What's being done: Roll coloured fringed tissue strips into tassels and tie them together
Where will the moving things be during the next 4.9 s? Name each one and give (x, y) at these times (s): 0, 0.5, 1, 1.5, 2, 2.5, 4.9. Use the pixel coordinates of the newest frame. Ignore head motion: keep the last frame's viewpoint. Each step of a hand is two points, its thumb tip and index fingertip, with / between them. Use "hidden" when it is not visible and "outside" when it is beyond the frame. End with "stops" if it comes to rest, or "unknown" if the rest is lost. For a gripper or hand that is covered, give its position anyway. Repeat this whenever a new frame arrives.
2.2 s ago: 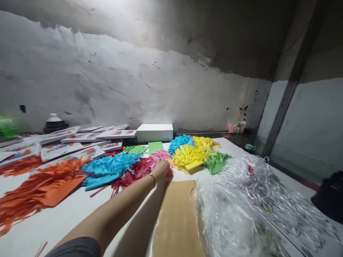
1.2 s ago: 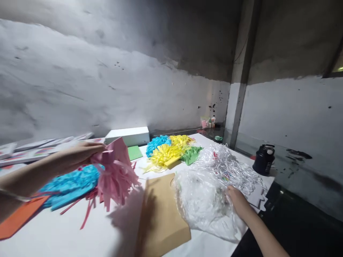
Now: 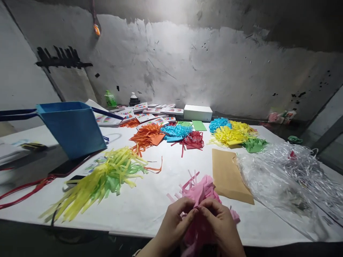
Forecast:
stack of pink fringed tissue: (201, 203) (200, 198) (200, 203) (200, 211) (202, 214) (200, 216) (209, 135)
left hand: (198, 208)/(197, 213) (198, 208)/(198, 216) (193, 207)/(194, 211) (189, 198)/(204, 192) (201, 197)/(209, 198) (200, 195)/(209, 200) (231, 187)/(240, 185)
right hand: (198, 206)/(198, 211) (203, 215)/(197, 208) (201, 210)/(201, 217) (207, 197)/(202, 208) (207, 193)/(204, 202) (208, 194)/(207, 205) unknown

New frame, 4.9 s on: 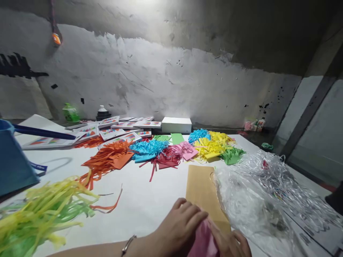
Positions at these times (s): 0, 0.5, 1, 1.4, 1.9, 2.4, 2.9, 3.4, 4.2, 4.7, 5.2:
pink fringed tissue strip: (204, 241) outside outside (212, 253) outside outside outside outside (154, 254) outside outside
left hand: (199, 227)/(210, 222) (173, 242)/(169, 247) unknown

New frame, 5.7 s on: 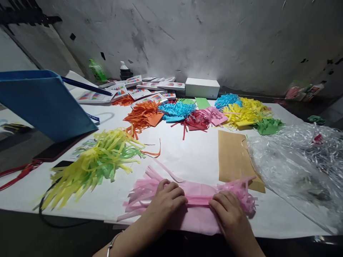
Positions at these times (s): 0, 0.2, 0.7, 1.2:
left hand: (188, 201)/(187, 204) (182, 192)/(182, 198) (190, 196)/(189, 198) (188, 201)/(187, 204)
right hand: (215, 204)/(209, 204) (213, 194)/(211, 201) (199, 198)/(197, 205) (211, 203)/(206, 208)

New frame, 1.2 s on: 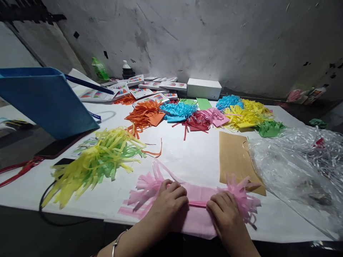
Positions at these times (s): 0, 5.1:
left hand: (189, 202)/(188, 205) (298, 176)/(290, 174)

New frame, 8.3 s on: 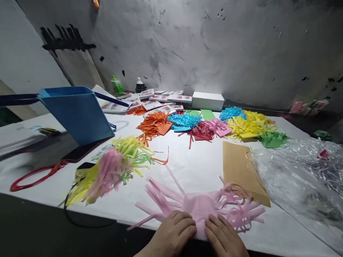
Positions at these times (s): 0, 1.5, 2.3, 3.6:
pink fringed tissue strip: (199, 211) (197, 216) (199, 232) (198, 235)
left hand: (193, 230)/(199, 230) (185, 211)/(187, 218) (191, 227)/(190, 237) (190, 228)/(193, 232)
right hand: (215, 237)/(204, 231) (213, 218)/(210, 226) (211, 239)/(205, 238) (211, 241)/(202, 234)

